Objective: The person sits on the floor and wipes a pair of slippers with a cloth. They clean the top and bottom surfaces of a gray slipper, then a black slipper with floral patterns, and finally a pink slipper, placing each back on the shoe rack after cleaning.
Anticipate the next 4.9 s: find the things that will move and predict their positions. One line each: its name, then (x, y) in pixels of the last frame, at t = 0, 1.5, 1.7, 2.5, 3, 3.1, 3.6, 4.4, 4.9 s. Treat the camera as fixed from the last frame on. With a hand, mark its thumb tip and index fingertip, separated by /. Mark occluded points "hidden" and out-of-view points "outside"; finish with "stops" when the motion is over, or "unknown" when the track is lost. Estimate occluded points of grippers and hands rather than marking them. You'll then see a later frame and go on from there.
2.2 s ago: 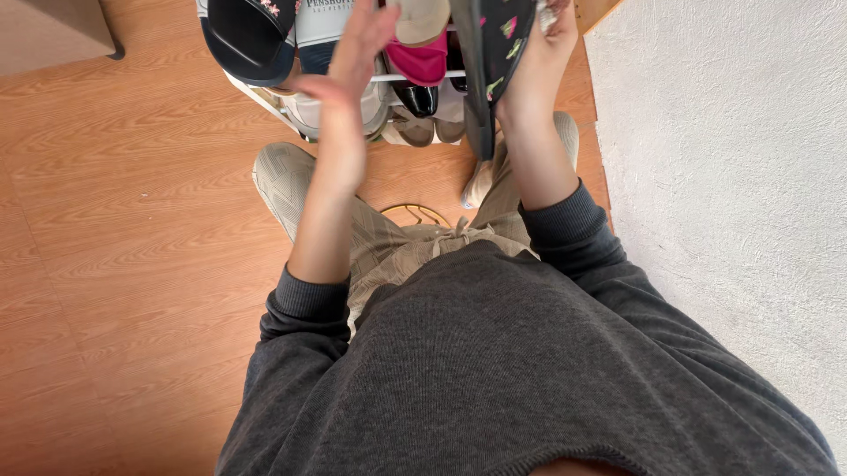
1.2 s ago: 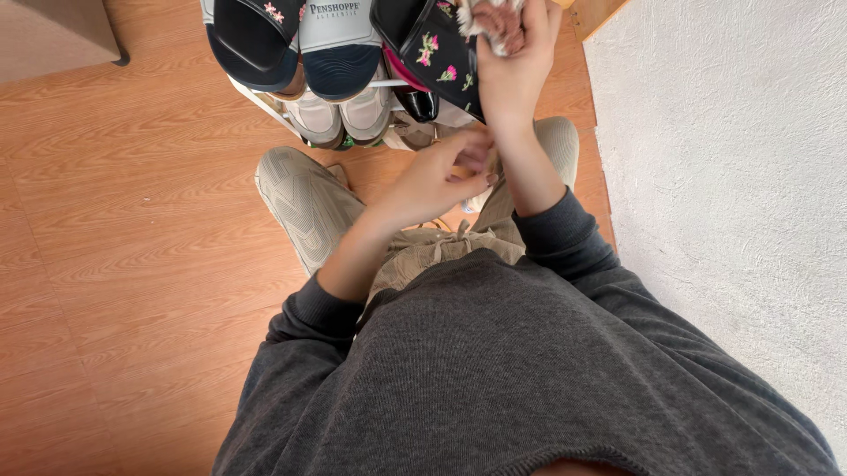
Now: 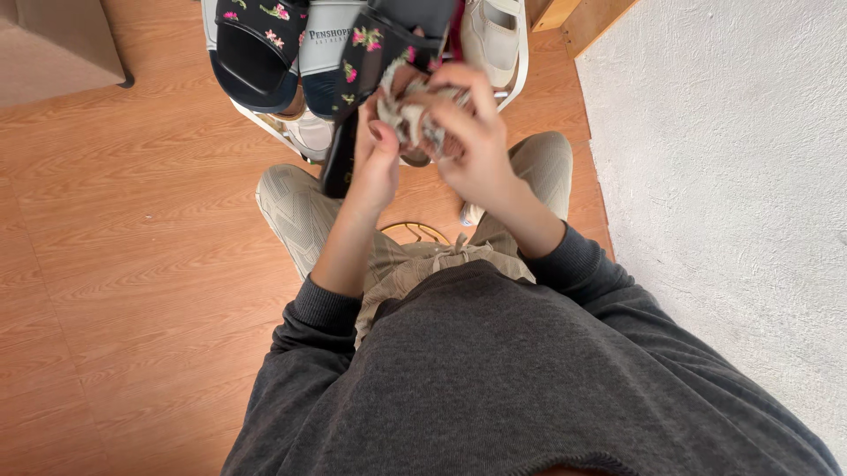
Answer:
black floral slipper: (375, 73) (386, 108) (367, 110) (351, 100) (449, 145) (446, 143) (443, 139) (393, 106) (425, 126)
white and brown cloth: (418, 112) (495, 53) (468, 79) (461, 107) (448, 56) (443, 73) (442, 62) (446, 90) (486, 24)
left hand: (378, 128)/(391, 87) (402, 127)/(408, 97) (400, 104)/(409, 104) (439, 121)/(411, 117) (484, 198)/(447, 193) (477, 192)/(448, 191) (458, 195)/(444, 198) (449, 153)/(421, 164) (451, 168)/(424, 166)
right hand: (423, 133)/(419, 97) (488, 71)/(513, 44) (462, 109)/(465, 83) (458, 128)/(444, 97) (456, 80)/(433, 50) (444, 95)/(426, 75) (442, 82)/(421, 61) (446, 95)/(447, 70) (483, 17)/(492, 8)

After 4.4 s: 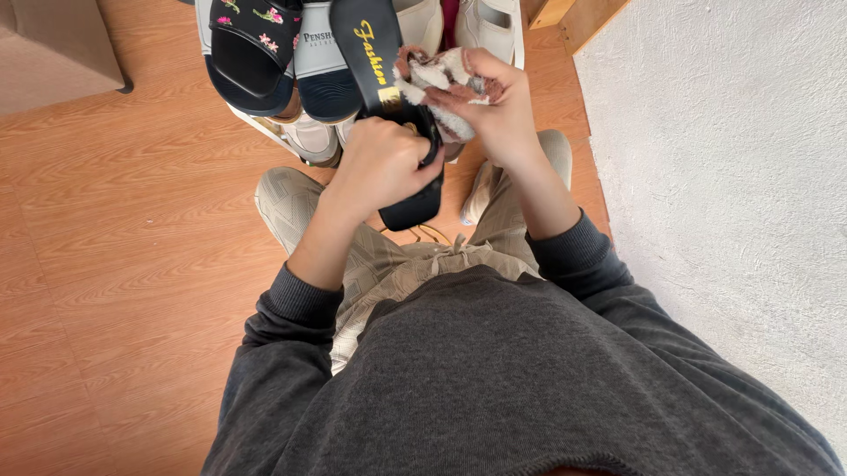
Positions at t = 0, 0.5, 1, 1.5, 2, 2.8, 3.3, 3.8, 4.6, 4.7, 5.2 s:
black floral slipper: (390, 106) (423, 126) (382, 58) (409, 82) (401, 82) (368, 94) (415, 140) (435, 143) (381, 68) (381, 55) (381, 10)
white and brown cloth: (443, 90) (483, 22) (424, 76) (496, 33) (487, 49) (447, 108) (444, 91) (453, 27) (465, 97) (457, 102) (455, 115)
left hand: (446, 153)/(419, 165) (449, 168)/(422, 166) (330, 91)/(414, 56) (346, 93)/(410, 64) (309, 97)/(387, 117) (319, 73)/(360, 61) (446, 173)/(436, 167) (452, 209)/(438, 202) (395, 105)/(381, 58) (385, 64)/(381, 35) outside
right hand: (443, 94)/(443, 69) (480, 15)/(488, 6) (430, 103)/(429, 68) (486, 42)/(507, 16) (483, 66)/(503, 46) (447, 126)/(452, 102) (444, 115)/(463, 95) (466, 39)/(476, 5) (460, 102)/(472, 79) (456, 109)/(466, 86) (457, 127)/(467, 94)

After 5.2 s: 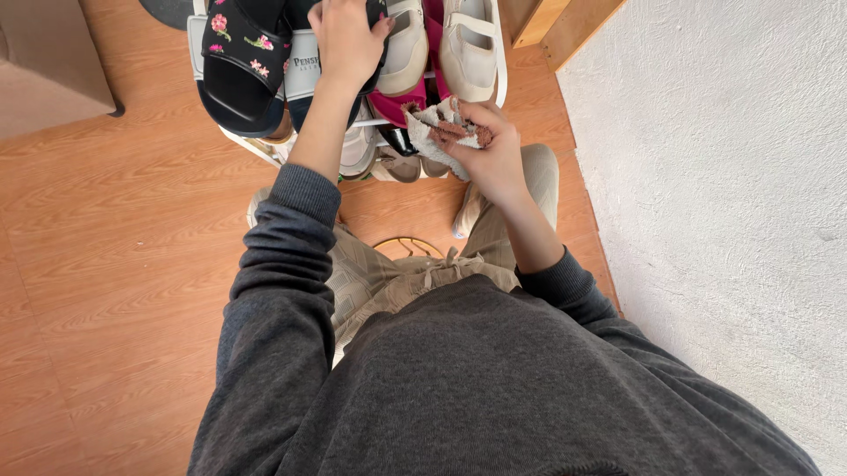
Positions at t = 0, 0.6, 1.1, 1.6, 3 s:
black floral slipper: (244, 50) (237, 41) (271, 67) (418, 107) (369, 116)
white and brown cloth: (442, 132) (438, 132) (476, 115) (464, 86) (500, 125)
left hand: (387, 21)/outside (267, 55)/(269, 48) (259, 32)/(244, 11) (322, 130)/(422, 88) (394, 113)/(391, 109)
right hand: (445, 144)/(453, 112) (437, 141)/(444, 121) (476, 131)/(487, 113) (450, 132)/(451, 85) (504, 141)/(504, 59)

